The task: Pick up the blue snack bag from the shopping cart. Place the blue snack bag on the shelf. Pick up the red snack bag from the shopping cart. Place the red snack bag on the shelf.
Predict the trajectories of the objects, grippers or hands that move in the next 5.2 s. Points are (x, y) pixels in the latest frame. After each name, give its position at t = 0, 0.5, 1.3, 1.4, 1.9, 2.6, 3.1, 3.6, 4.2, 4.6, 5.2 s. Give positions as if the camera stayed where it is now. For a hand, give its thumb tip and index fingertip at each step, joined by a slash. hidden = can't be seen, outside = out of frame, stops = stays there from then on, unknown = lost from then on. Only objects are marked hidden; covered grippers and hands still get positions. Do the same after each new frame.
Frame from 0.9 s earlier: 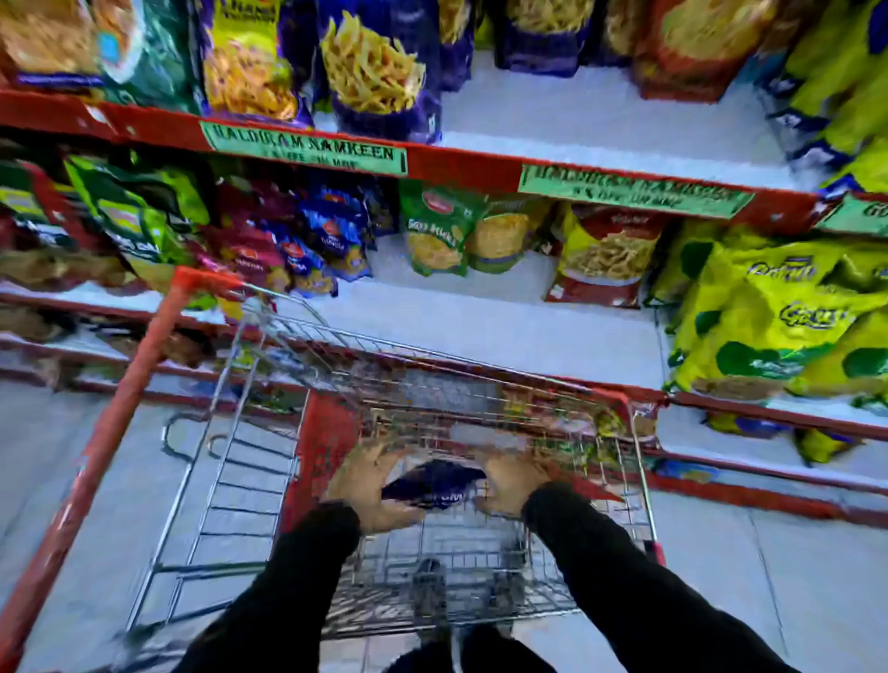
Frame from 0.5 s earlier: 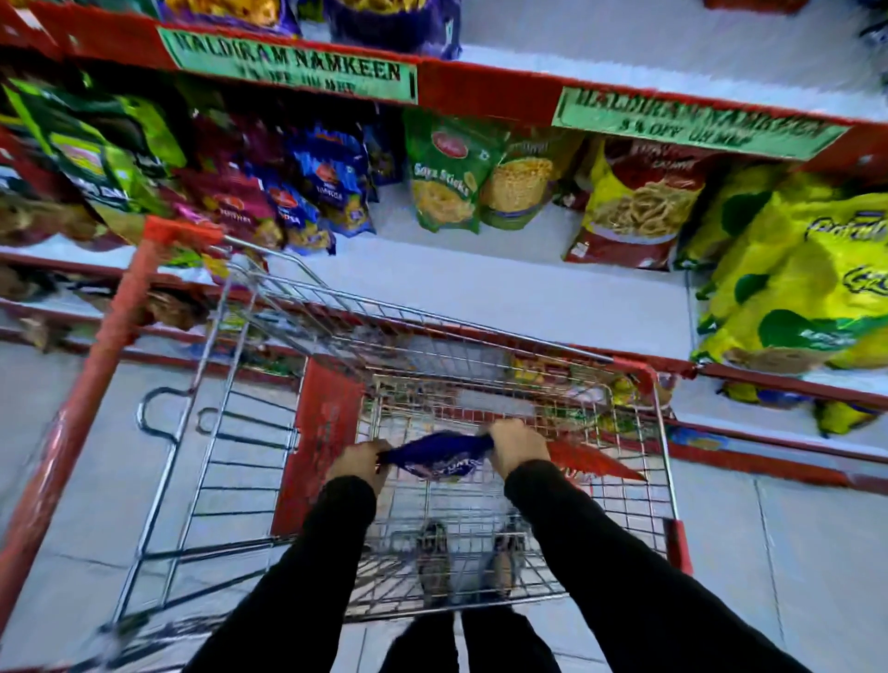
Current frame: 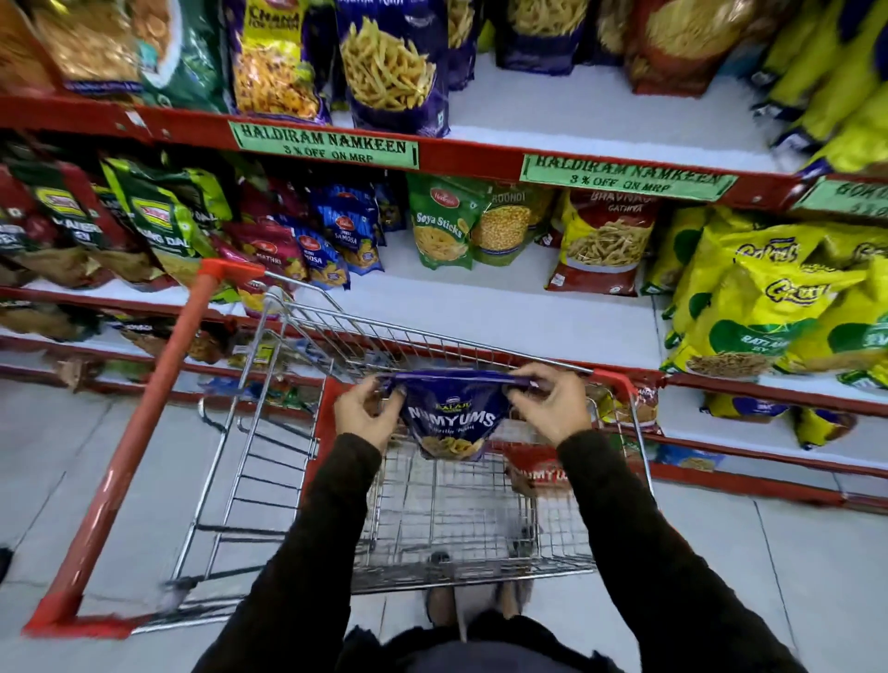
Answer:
blue Numyums snack bag: (452, 413) (562, 220) outside outside (566, 4) (557, 12) stops
red Numyums snack bag: (538, 472) (538, 472) (538, 472) (538, 472) (538, 472) (538, 472) (538, 472) (566, 468) (640, 404) (824, 197) outside
left hand: (404, 390)/(401, 386) (482, 145)/(468, 145) outside outside outside/(498, 37) (486, 77)/(469, 76) (506, 375)/(519, 361) (502, 465)/(507, 463) (545, 370)/(546, 367) (650, 138)/(645, 132) outside
right hand: (509, 395)/(504, 382) (666, 134)/(669, 130) outside outside outside/(606, 20) (605, 102)/(604, 99) (618, 392)/(608, 380) (612, 489)/(600, 478) (676, 387)/(681, 388) (866, 167)/(877, 160) outside

